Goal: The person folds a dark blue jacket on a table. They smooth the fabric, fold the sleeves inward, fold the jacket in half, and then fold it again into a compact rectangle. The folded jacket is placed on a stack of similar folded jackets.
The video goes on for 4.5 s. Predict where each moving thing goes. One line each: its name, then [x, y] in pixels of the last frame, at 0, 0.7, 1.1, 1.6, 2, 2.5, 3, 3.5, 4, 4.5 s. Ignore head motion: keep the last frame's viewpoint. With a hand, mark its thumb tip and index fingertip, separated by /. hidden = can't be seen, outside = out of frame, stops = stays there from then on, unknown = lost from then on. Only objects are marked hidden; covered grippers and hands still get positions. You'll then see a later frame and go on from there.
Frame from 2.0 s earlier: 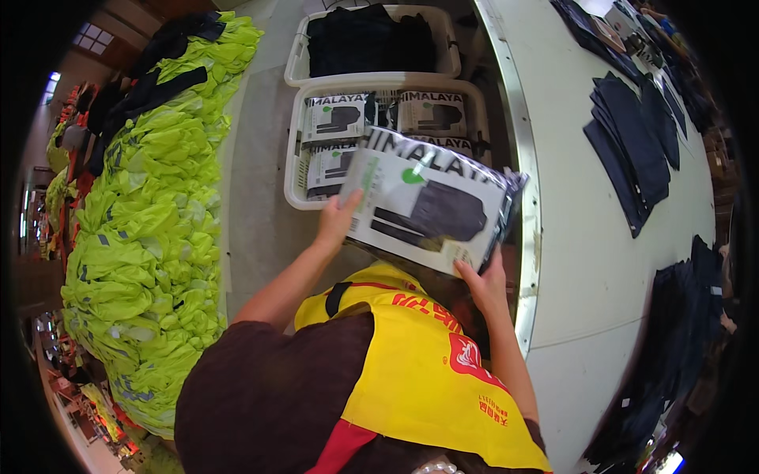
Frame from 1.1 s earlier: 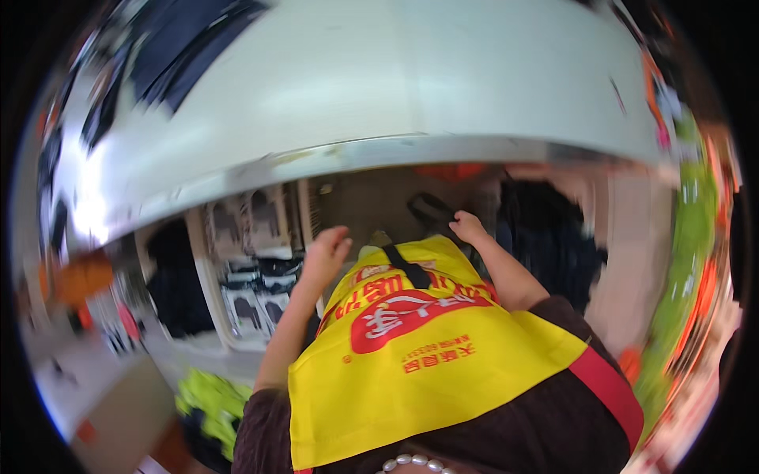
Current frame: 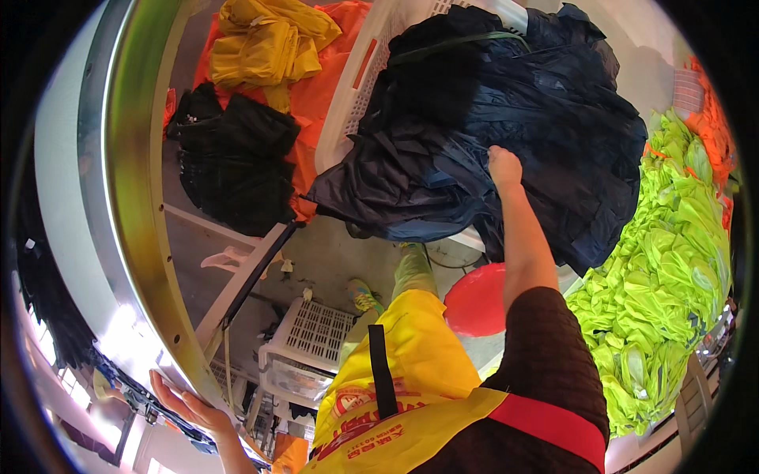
dark blue hooded jacket: [433, 184] outside outside outside outside [168, 409] [158, 402] stops
left hand: [178, 394]/[152, 375] [273, 414]/[283, 397] outside outside outside [197, 400]/[182, 400] [199, 423]/[199, 420] [200, 431]/[200, 435] [203, 433]/[203, 432] [193, 442]/[196, 441]
right hand: [487, 154]/[490, 150] outside/[408, 452] outside outside unknown

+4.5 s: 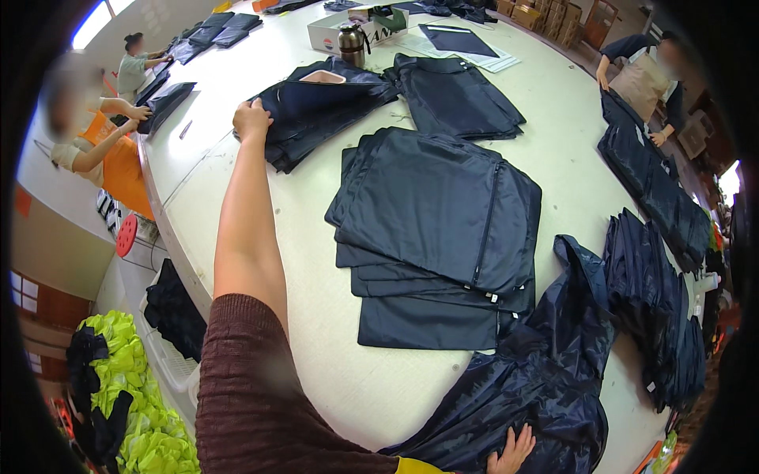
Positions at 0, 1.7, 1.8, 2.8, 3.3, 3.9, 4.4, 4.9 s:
dark blue hooded jacket: [531, 397] [531, 397] [531, 397] [531, 397] [525, 448] [518, 463] [502, 430] [523, 445]
dark blue fabric pouch: [318, 109] [561, 469] [567, 468] [641, 471] outside stops
left hand: [269, 105]/[264, 111] outside outside outside/[481, 461] outside [428, 455]/[425, 437] [529, 394]/[515, 367] [519, 410]/[510, 398]
right hand: [492, 451]/[512, 429] outside/[576, 469] outside/[583, 467] outside outside/[594, 468] outside [586, 451]/[591, 438] [590, 443]/[594, 441]

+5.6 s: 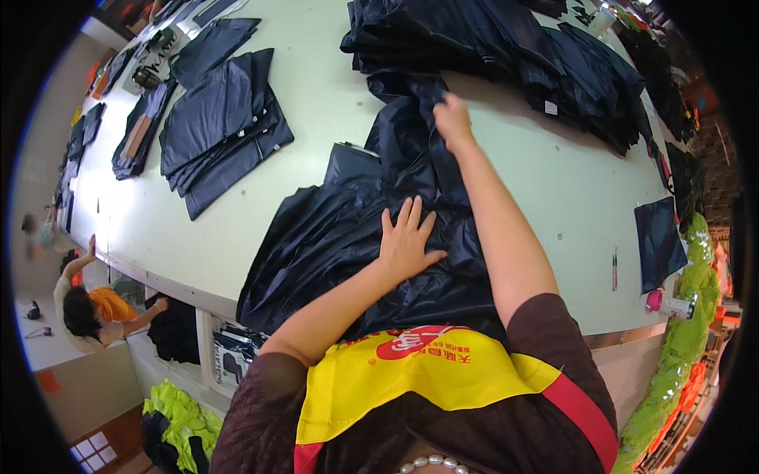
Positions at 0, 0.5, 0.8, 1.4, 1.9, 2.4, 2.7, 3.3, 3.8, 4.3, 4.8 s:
dark blue hooded jacket: [379, 237] [388, 268] [381, 290] [393, 296] [401, 282] [416, 282] [416, 287] [418, 284] [423, 284] [455, 283] [466, 273]
left hand: [443, 252]/[432, 210] [359, 252]/[391, 252] [376, 315]/[385, 307] [367, 307]/[370, 320] [317, 270]/[293, 246] [338, 278]/[339, 264] [315, 262]/[311, 261] [417, 299]/[411, 287] [402, 337]/[399, 333] [494, 239]/[491, 229] [530, 230]/[515, 220]
right hand: [437, 105]/[436, 96] [486, 296]/[463, 280] [441, 314]/[435, 295] [395, 331]/[392, 326] [491, 328]/[512, 281] [520, 253]/[543, 232] [547, 241]/[541, 233] [454, 276]/[464, 247] [454, 274]/[460, 245] [582, 257]/[591, 247] [598, 262]/[596, 266]

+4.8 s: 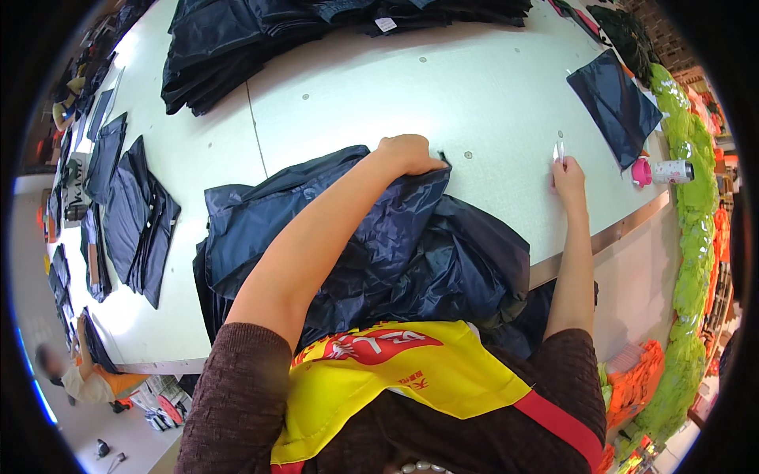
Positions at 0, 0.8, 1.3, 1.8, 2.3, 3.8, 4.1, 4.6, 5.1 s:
dark blue hooded jacket: [374, 249] [352, 259] [338, 277] [334, 277] [338, 271] [313, 263] [315, 264] [311, 277] [326, 260]
pink thread snips: [559, 158] [448, 158] [432, 176] [452, 227] [422, 224] [516, 145] [517, 175] stops
left hand: [439, 166]/[420, 162] [419, 157]/[419, 152] [373, 171]/[368, 166] [381, 175]/[388, 179] [394, 183]/[398, 187] [220, 230]/[222, 221] [208, 256]/[215, 244] [230, 271]/[204, 267] [357, 303]/[355, 294]
right hand: [554, 163]/[555, 168] [428, 165]/[434, 167] [410, 183]/[417, 184] [433, 226]/[421, 216] [421, 200]/[403, 220] [508, 146]/[514, 143] [493, 173]/[509, 148] [405, 258]/[425, 228] [427, 199]/[451, 171]

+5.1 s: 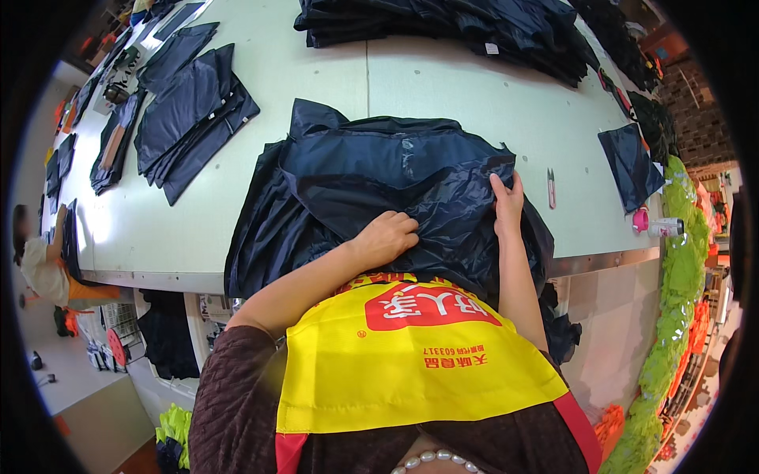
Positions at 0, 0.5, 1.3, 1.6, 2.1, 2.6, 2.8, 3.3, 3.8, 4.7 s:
dark blue hooded jacket: [391, 204] [375, 196] [382, 206] [385, 208] [371, 209] [380, 209] [384, 209] [384, 214] [383, 214] [383, 205]
left hand: [413, 248]/[413, 239] [437, 235]/[436, 209] [385, 205]/[400, 193] [379, 211]/[391, 202] [380, 238]/[382, 232] [382, 184]/[372, 185] [386, 195]/[374, 178] [394, 198]/[388, 194] [390, 199]/[388, 191] [401, 169]/[399, 156]
right hand: [493, 177]/[508, 168] [421, 199]/[416, 164] [418, 196]/[413, 171] [401, 202]/[398, 175] [408, 199]/[400, 184] [407, 197]/[408, 161] [421, 212]/[419, 194] [411, 216]/[404, 195] [405, 193]/[404, 179] [410, 164]/[407, 160]

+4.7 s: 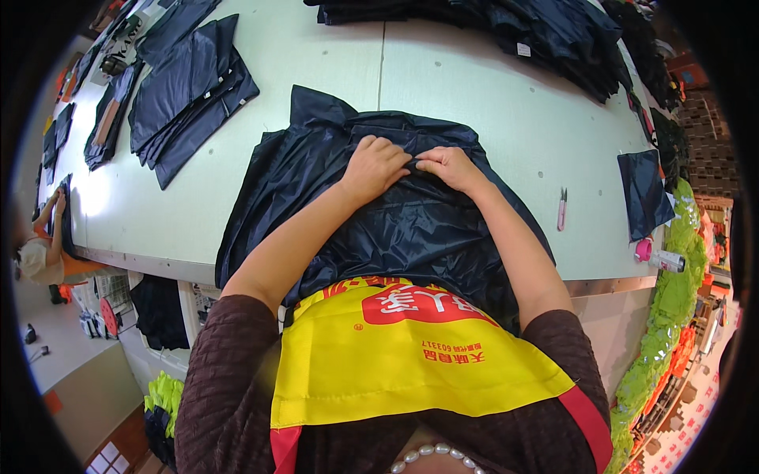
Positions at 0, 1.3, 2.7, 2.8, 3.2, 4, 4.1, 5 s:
dark blue hooded jacket: [385, 207] [367, 202] [389, 201] [390, 200] [381, 196] [364, 203] [371, 199] [359, 205]
pink thread snips: [562, 210] [562, 210] [562, 210] [562, 210] [562, 210] [562, 210] [571, 214] [537, 168]
left hand: [409, 172]/[408, 157] [412, 156]/[416, 136] [473, 148]/[468, 139] [476, 146]/[470, 139] [460, 127]/[450, 121] [262, 133]/[259, 145] [265, 131]/[272, 148] [295, 167]/[283, 173]
right hand: [419, 167]/[417, 160] [393, 103]/[399, 101] [481, 142]/[476, 139] [480, 143]/[476, 139] [488, 139]/[491, 140] [559, 197]/[576, 195] [562, 208]/[570, 211] [532, 170]/[535, 181]

